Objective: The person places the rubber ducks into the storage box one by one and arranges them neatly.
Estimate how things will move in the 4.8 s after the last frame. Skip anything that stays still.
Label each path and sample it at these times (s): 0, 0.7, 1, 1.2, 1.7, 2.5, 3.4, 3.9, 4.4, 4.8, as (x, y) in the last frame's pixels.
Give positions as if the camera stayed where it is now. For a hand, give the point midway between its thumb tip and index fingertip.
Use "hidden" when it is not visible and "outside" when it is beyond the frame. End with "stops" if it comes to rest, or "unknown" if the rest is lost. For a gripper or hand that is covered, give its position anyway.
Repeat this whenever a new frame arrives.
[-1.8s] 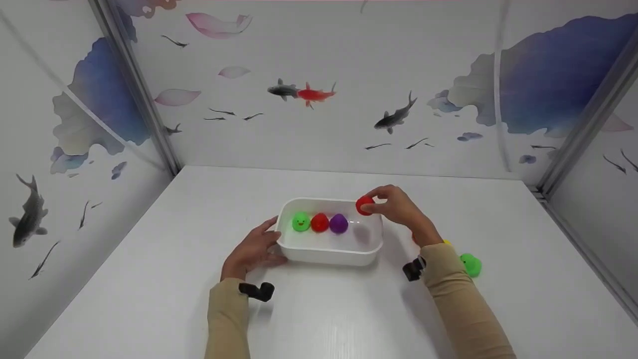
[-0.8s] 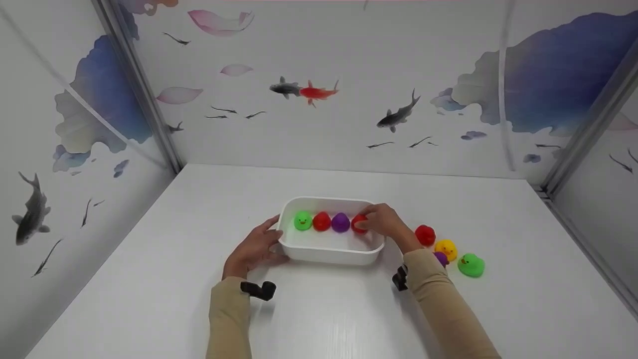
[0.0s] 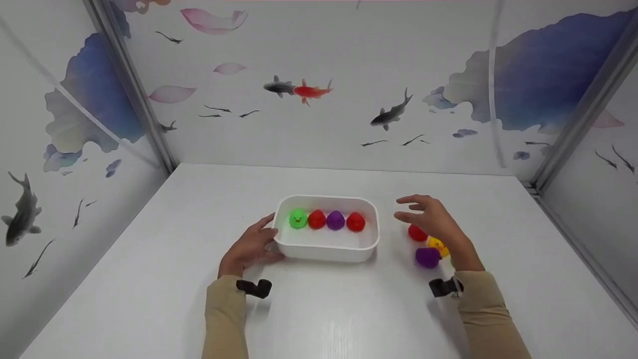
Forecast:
yellow rubber duck: (438, 246) (438, 246) (438, 246) (438, 246) (439, 247) (433, 223) (394, 213) (358, 205) (325, 207) (306, 215)
right hand: (398, 209) (439, 217) (446, 230) (443, 237) (440, 243) (436, 220) (399, 211) (363, 204) (329, 205) (310, 214)

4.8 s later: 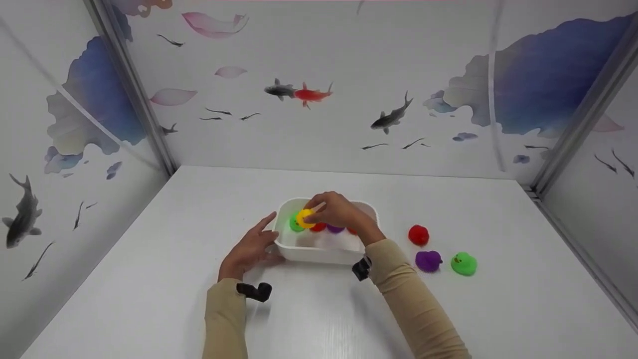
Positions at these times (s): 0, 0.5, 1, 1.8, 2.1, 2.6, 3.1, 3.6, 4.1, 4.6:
yellow rubber duck: (306, 218) (297, 232) (291, 239) stops
right hand: (310, 217) (300, 229) (295, 237) (323, 226) (342, 225) (381, 214) (409, 215) (420, 226) stops

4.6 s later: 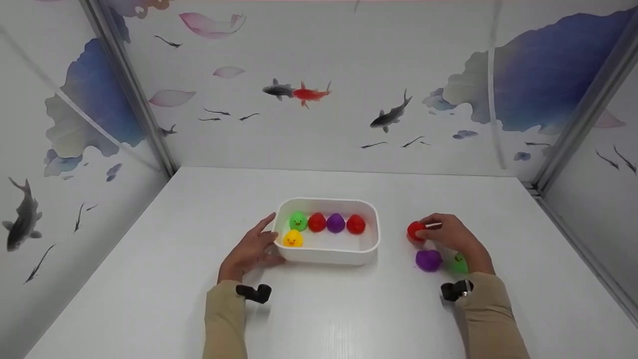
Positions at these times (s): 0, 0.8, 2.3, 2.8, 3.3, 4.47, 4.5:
red rubber duck: (417, 231) (389, 218) (316, 230) (314, 238) stops
right hand: (420, 230) (392, 217) (318, 227) (316, 236) (325, 228) (411, 219) (414, 219)

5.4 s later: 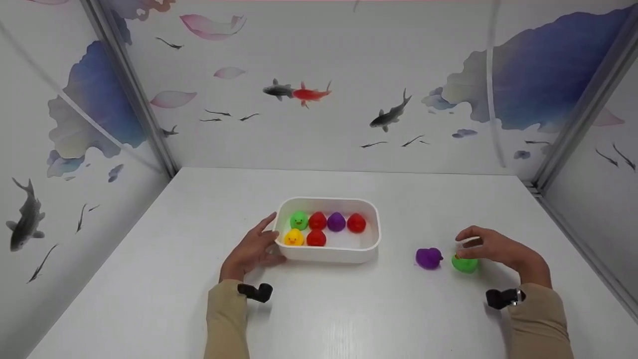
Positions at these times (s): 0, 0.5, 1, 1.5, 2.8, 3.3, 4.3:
green rubber duck: (465, 261) (465, 261) (461, 250) (449, 230) (394, 212) (364, 209) (339, 231)
right hand: (459, 247) (462, 259) (457, 247) (447, 228) (395, 208) (366, 205) (341, 227)

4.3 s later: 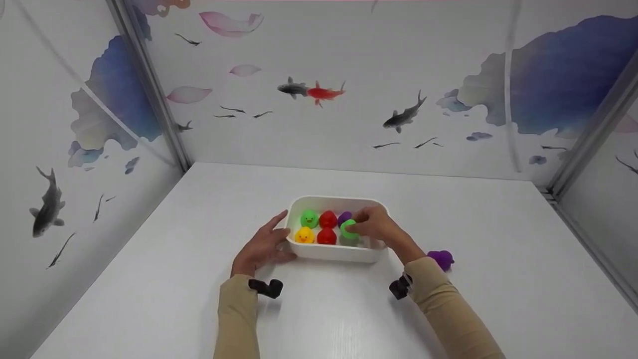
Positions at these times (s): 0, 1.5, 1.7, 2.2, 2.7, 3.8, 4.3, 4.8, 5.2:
purple rubber duck: (441, 259) (441, 259) (441, 259) (441, 259) (441, 259) (436, 257) (431, 242) (418, 230) (398, 223)
right hand: (352, 226) (386, 220) (406, 225) (437, 235) (445, 247) (442, 253) (437, 240) (421, 228) (401, 220)

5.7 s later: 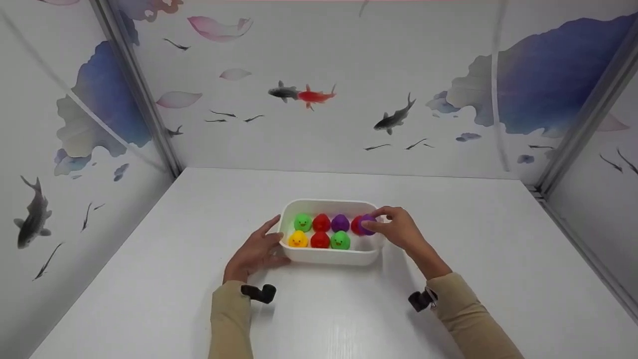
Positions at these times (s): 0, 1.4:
purple rubber duck: (368, 224) (363, 241)
right hand: (371, 221) (363, 238)

